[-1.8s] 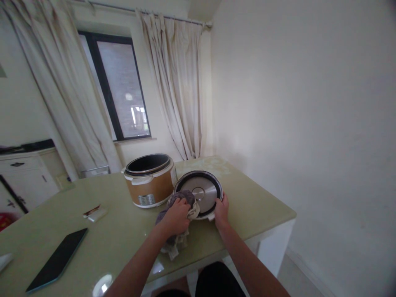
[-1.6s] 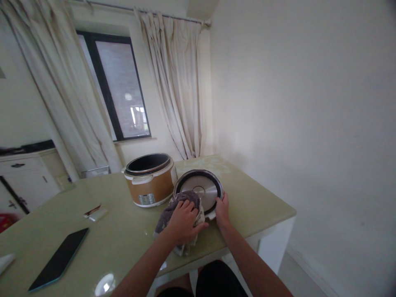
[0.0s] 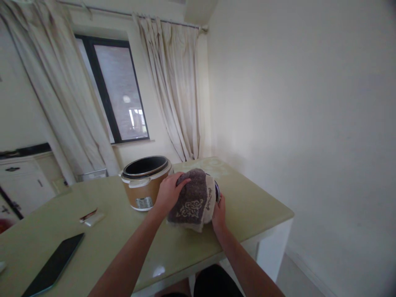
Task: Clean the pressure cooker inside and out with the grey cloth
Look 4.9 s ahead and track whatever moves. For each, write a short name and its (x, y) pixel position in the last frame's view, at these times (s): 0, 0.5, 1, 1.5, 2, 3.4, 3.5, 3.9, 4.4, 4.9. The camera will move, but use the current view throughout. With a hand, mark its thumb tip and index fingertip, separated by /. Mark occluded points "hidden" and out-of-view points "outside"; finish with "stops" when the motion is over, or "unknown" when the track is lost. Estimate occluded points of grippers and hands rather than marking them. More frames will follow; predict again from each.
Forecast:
grey patterned cloth: (192, 200) (188, 216) (181, 230) (172, 234) (188, 238) (184, 238) (176, 232) (181, 231) (190, 230) (178, 235)
round pressure cooker lid: (199, 196) (198, 193) (195, 198) (189, 200) (195, 199) stops
left hand: (188, 178)/(185, 177) (186, 181)/(183, 182) (191, 216)/(187, 217) (187, 213)/(183, 218) (209, 228)/(201, 218) (198, 234)/(197, 225) (188, 233)/(191, 224) (197, 235)/(195, 224) (206, 231)/(205, 222) (200, 224)/(194, 220)
right hand: (212, 198)/(215, 191) (212, 197)/(215, 191) (217, 194)/(215, 194) (208, 186)/(205, 192) (216, 196)/(214, 200) (217, 194)/(220, 191) (211, 184)/(213, 181) (215, 186)/(214, 190) unknown

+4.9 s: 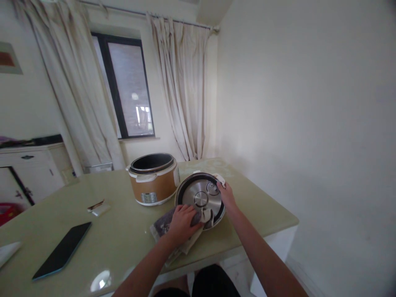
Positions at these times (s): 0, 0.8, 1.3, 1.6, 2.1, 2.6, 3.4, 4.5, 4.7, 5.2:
grey patterned cloth: (180, 232) (193, 239) (197, 204) (197, 213) (200, 211) (188, 217) (196, 217) (176, 214) (172, 214) (195, 205)
round pressure cooker lid: (200, 200) (199, 198) (194, 203) (194, 203) (192, 204) (191, 203) (195, 202) (186, 206) (188, 204) (189, 200)
left hand: (202, 223)/(197, 219) (203, 226)/(201, 218) (209, 199)/(210, 191) (205, 220)/(206, 212) (206, 193)/(204, 187) (195, 214)/(197, 204) (208, 209)/(202, 204) unknown
right hand: (217, 182)/(217, 181) (222, 194)/(222, 195) (218, 196)/(218, 194) (218, 195)/(217, 195) (215, 197)/(216, 195) (215, 196)/(215, 195) (216, 198)/(217, 198) (209, 201)/(210, 197) (209, 201)/(211, 194) (211, 200)/(216, 192)

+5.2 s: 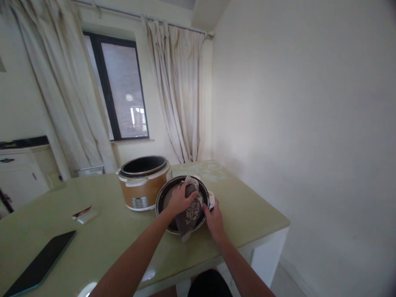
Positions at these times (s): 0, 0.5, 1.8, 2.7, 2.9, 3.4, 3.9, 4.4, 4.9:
grey patterned cloth: (189, 209) (193, 205) (192, 202) (199, 204) (193, 201) (190, 217) (206, 213) (185, 209) (204, 211)
round pressure cooker lid: (183, 204) (187, 203) (191, 205) (189, 203) stops
right hand: (205, 203)/(210, 195) (209, 202)/(214, 195) (178, 204)/(186, 184) (192, 207)/(190, 192) (185, 199)/(187, 182) (178, 222)/(172, 206) (197, 212)/(196, 200) (174, 212)/(173, 199) (197, 214)/(196, 204)

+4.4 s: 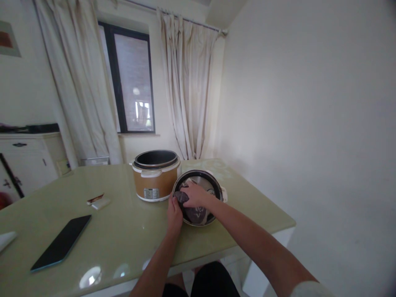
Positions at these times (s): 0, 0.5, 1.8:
grey patterned cloth: (193, 204) (211, 207) (189, 198)
right hand: (183, 206)/(182, 193) (206, 209)/(204, 199) (180, 203)/(180, 186)

